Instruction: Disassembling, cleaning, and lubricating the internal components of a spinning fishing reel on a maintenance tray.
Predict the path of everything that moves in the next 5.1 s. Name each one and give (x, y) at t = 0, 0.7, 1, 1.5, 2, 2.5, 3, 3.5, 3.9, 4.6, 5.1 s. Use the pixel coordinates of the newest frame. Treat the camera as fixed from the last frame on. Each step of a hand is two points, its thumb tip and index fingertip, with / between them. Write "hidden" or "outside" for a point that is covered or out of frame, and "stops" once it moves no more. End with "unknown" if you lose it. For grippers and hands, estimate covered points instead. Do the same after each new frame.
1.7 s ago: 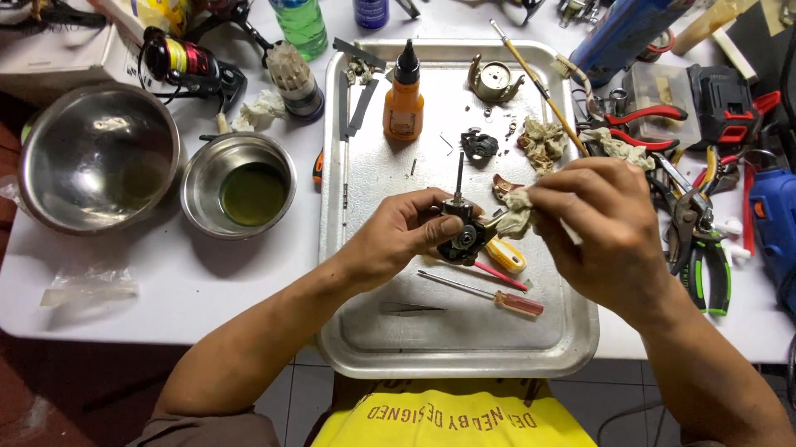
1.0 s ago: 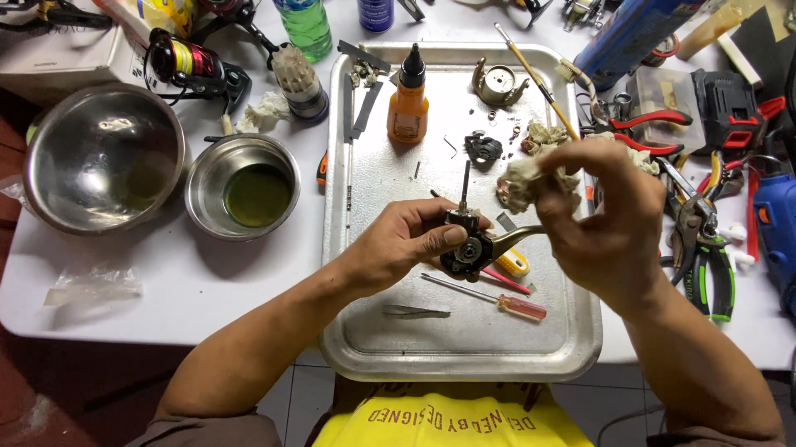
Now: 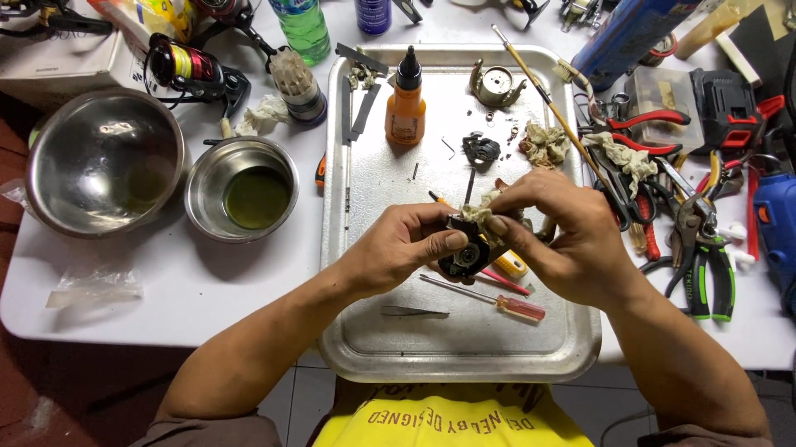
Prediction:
black and gold fishing reel body: (465, 251) (464, 252) (462, 252) (448, 251) (437, 258) (439, 262) (448, 266) (448, 275) (450, 281) (440, 237) (434, 221)
crumpled stained wiping tissue: (483, 217) (478, 224) (477, 224) (559, 192) (453, 246) (453, 255) (482, 249) (487, 265) (481, 260) (543, 214) (526, 234)
left hand: (459, 239)/(476, 237) (466, 245)/(479, 240) (467, 243)/(476, 244) (455, 221)/(479, 212) (443, 217)/(449, 244) (441, 231)/(447, 250) (447, 245)/(468, 258) (455, 243)/(464, 272) (459, 254)/(451, 277) (440, 212)/(441, 210) (426, 191)/(422, 186)
right hand: (489, 225)/(490, 214) (482, 240)/(491, 230) (482, 235)/(497, 233) (554, 196)/(563, 172) (461, 255)/(464, 241) (460, 262)/(463, 249) (487, 274)/(489, 254) (499, 285)/(490, 273) (482, 290)/(478, 263) (520, 216)/(538, 216) (507, 196)/(494, 182)

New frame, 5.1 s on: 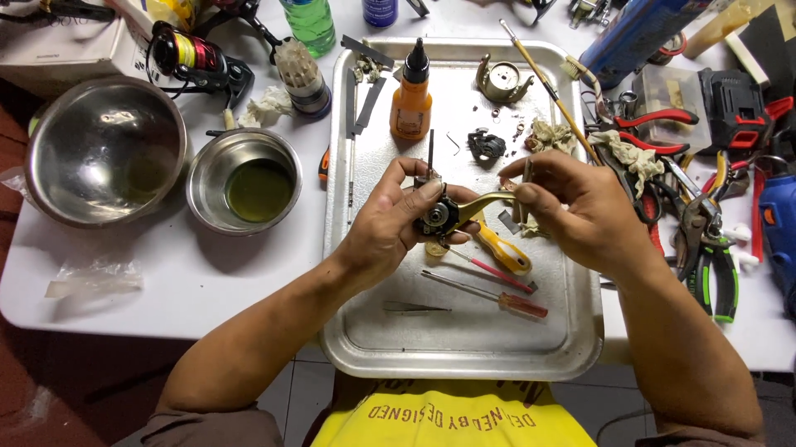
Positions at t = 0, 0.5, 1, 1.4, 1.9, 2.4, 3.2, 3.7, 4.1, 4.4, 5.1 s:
black and gold fishing reel body: (440, 216) (448, 223) (444, 212) (388, 159) (431, 210) (443, 212) (448, 210) (459, 215) (456, 212) (458, 217) (451, 206)
left hand: (433, 185)/(429, 180) (443, 194)/(459, 176) (424, 176)/(458, 174) (328, 130)/(386, 122) (425, 180)/(437, 174) (433, 183)/(455, 176) (442, 195)/(462, 175) (454, 213)/(472, 185) (448, 207)/(471, 183) (447, 206)/(475, 189) (447, 206)/(460, 182)
right hand: (515, 193)/(502, 179) (526, 175)/(509, 151) (506, 188)/(503, 143) (545, 155)/(552, 125) (537, 185)/(507, 167) (521, 170)/(507, 170) (536, 233)/(533, 172) (461, 238)/(474, 222) (477, 223)/(481, 231) (471, 231)/(475, 234) (460, 225)/(469, 230)

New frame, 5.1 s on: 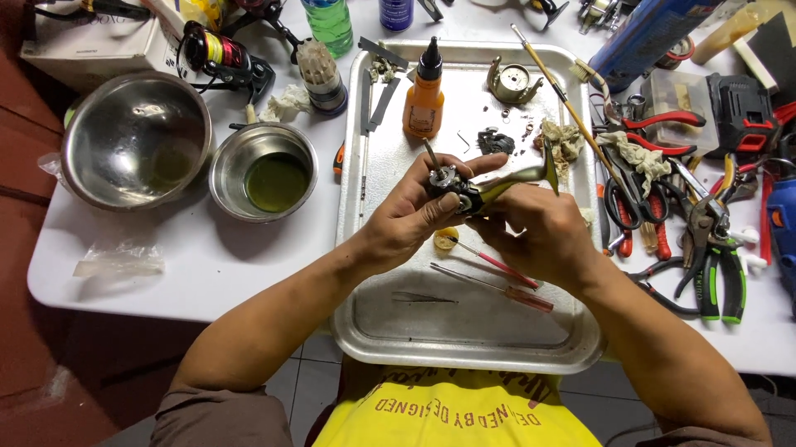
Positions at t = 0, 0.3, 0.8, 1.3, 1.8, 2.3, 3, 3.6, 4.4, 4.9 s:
black and gold fishing reel body: (460, 194) (460, 197) (466, 198) (467, 210) (427, 170) (422, 172) (456, 204) (447, 206) (332, 118) (362, 133)
crumpled stained wiping tissue: (585, 217) (585, 217) (585, 217) (585, 217) (585, 217) (558, 225) (534, 235) stops
left hand: (456, 192)/(469, 170) (461, 196)/(463, 172) (453, 191)/(461, 169) (448, 205)/(464, 188) (412, 150)/(430, 134) (386, 141)/(430, 137) (444, 183)/(463, 182) (431, 165)/(472, 165) (292, 113)/(308, 61) (332, 135)/(336, 69)
right hand: (468, 213)/(477, 218) (478, 226)/(486, 223) (482, 228)/(481, 223) (484, 229)/(467, 240) (553, 186)/(564, 168) (556, 230)/(565, 210) (547, 174)/(540, 163) (555, 157)/(529, 166) (508, 202)/(517, 190) (488, 247)/(516, 235)

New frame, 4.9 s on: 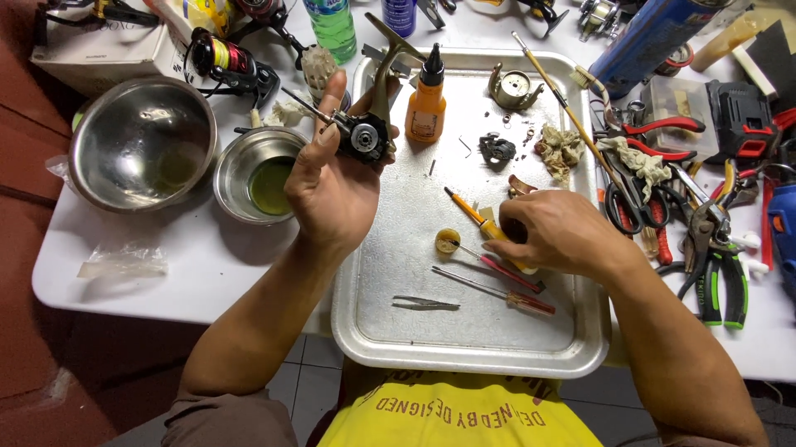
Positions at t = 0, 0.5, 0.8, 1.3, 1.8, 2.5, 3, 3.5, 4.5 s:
black and gold fishing reel body: (364, 135) (391, 150) (406, 164) (408, 171) (407, 198) (391, 205) (394, 186) stops
crumpled stained wiping tissue: (535, 237) (535, 237) (535, 237) (535, 237) (535, 237) (535, 237) (535, 237) (535, 237) (552, 236)
black reel side cover: (496, 149) (496, 149) (496, 149) (496, 149) (496, 149) (496, 149) (494, 149) (480, 186) (472, 211)
yellow-handled screwdriver: (498, 236) (538, 224) (531, 248) (517, 249) stops
left hand: (335, 138)/(339, 74) (365, 149)/(373, 89) (381, 156)/(395, 91) (405, 152)/(408, 111) (428, 158)/(442, 148) (397, 148)/(391, 101) (421, 166)/(419, 121) (444, 177)/(460, 180) (452, 198)/(482, 193)
right hand: (489, 250)/(517, 239) (525, 224)/(541, 219) (512, 250)/(548, 249) (515, 195)/(537, 190) (494, 160)/(494, 185) (438, 172)/(466, 203) (500, 166)/(507, 144) (502, 202)/(487, 203) (550, 259)/(540, 224)

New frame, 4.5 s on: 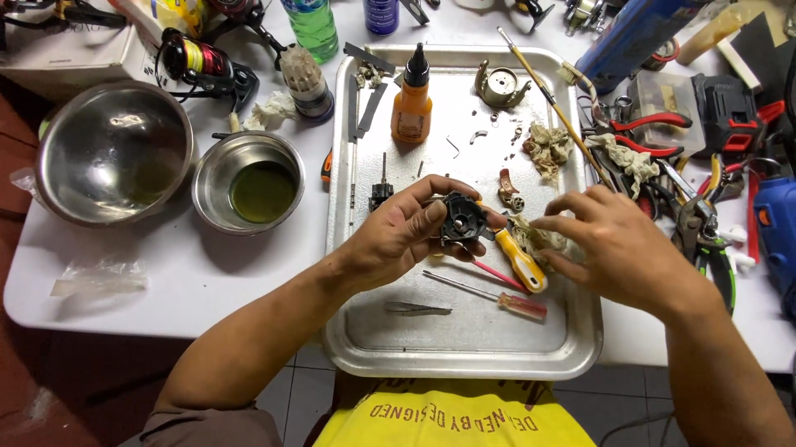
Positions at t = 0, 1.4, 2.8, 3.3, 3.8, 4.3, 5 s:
crumpled stained wiping tissue: (542, 238) (468, 223) (484, 203) (452, 211) (452, 193) (448, 195) (475, 196)
black reel side cover: (461, 219) (444, 248) (446, 219) (446, 205) (446, 214) (438, 199) (446, 197)
left hand: (440, 208)/(471, 200) (437, 188)/(470, 249) (430, 188)/(470, 191) (440, 193)/(459, 178) (431, 200)/(461, 165) (439, 204)/(461, 167) (432, 208)/(462, 162)
right hand: (541, 262)/(530, 226) (467, 221)/(465, 210) (496, 197)/(493, 176) (464, 234)/(451, 228) (482, 205)/(473, 203) (456, 234)/(452, 207) (474, 230)/(454, 211)

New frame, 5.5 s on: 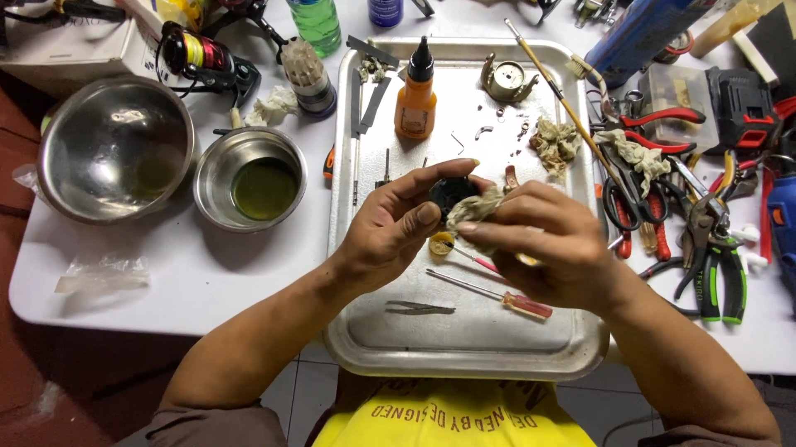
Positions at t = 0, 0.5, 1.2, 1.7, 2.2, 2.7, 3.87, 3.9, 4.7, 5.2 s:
crumpled stained wiping tissue: (475, 209) (472, 193) (484, 215) (497, 228) (491, 236) (510, 228) (544, 213) (546, 216) (509, 239) (502, 235)
black reel side cover: (453, 196) (445, 195) (460, 216) (465, 212) (469, 217) (469, 223) (468, 224) (468, 224) (470, 221) (464, 223)
left hand: (434, 211)/(470, 165) (435, 204)/(457, 165) (453, 228)/(474, 186) (461, 228)/(474, 175) (465, 234)/(479, 182) (464, 231)/(482, 183) (447, 225)/(471, 193) (446, 226)/(470, 197) (468, 249)/(466, 205) (472, 251)/(468, 205)
right hand: (480, 247)/(464, 229) (474, 221)/(471, 215) (491, 226)/(496, 205) (490, 238)/(491, 221) (487, 236)/(497, 223) (507, 232)/(513, 204) (542, 224)/(547, 202) (537, 230)/(541, 206) (495, 245)/(472, 221) (475, 234)/(479, 211)

